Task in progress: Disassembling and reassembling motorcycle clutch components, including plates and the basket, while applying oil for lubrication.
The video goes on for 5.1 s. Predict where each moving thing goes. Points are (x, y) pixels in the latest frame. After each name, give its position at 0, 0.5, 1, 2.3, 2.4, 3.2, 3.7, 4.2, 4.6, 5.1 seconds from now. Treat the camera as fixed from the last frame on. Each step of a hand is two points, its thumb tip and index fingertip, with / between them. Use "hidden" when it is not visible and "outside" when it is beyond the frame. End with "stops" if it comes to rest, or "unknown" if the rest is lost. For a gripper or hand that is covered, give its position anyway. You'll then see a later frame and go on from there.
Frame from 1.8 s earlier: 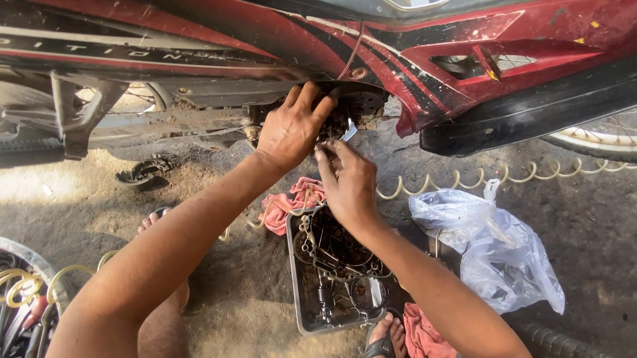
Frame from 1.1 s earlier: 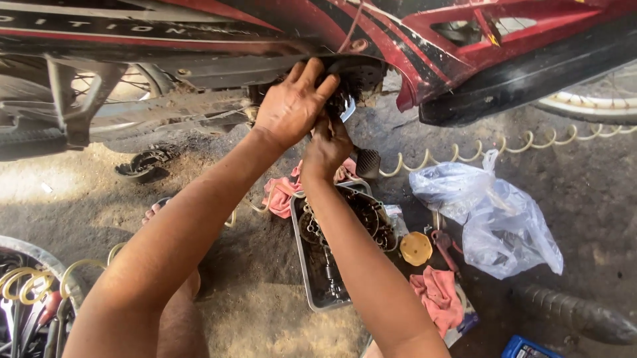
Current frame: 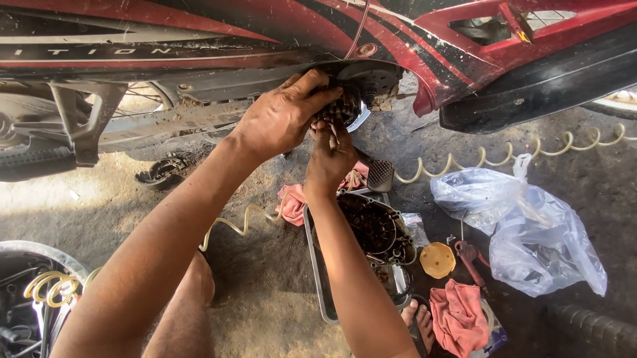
small metal clutch bolt: hidden hidden hidden hidden hidden (426, 273) (425, 269) (401, 191) (379, 166) (321, 117)
left hand: (313, 108)/(337, 88) (321, 108)/(334, 96) (309, 100)/(336, 78) (324, 117)/(341, 100) (327, 152)/(331, 140) (332, 275)/(334, 275) (344, 289)/(342, 281) (387, 203)/(395, 190) (369, 184)/(379, 158) (310, 209)/(321, 194)
right hand: (320, 126)/(324, 116) (327, 122)/(331, 114) (315, 134)/(337, 107) (334, 221)/(320, 206) (386, 246)/(379, 239) (428, 281)/(429, 273) (426, 279)/(424, 271) (398, 203)/(393, 211) (378, 174)/(377, 163) (316, 128)/(321, 118)

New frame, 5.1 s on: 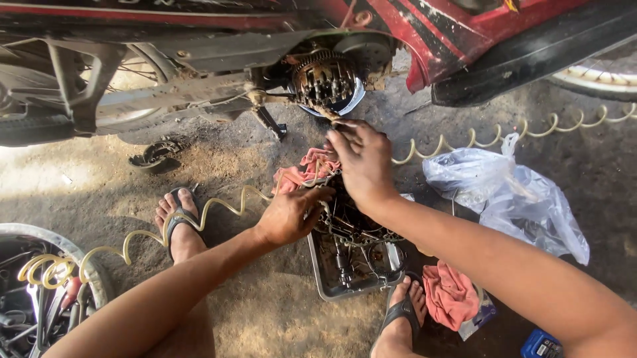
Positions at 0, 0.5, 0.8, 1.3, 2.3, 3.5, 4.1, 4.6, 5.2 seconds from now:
small metal clutch bolt: (335, 123) (335, 86) (341, 80) (344, 79) (343, 77) (342, 79) (339, 75) (344, 70) (345, 68)
left hand: (319, 207)/(330, 193) (319, 222)/(323, 216) (316, 226)/(322, 221) (315, 230)/(319, 227) (311, 231)/(314, 228) (307, 230)/(311, 224) stops
right hand: (331, 133)/(335, 125) (333, 84)/(347, 84) (341, 80)/(349, 85) (341, 76)/(348, 80) (341, 80)/(345, 91) (341, 83)/(343, 90) (341, 78)/(342, 85) (347, 77)/(345, 85) (350, 69)/(348, 85)

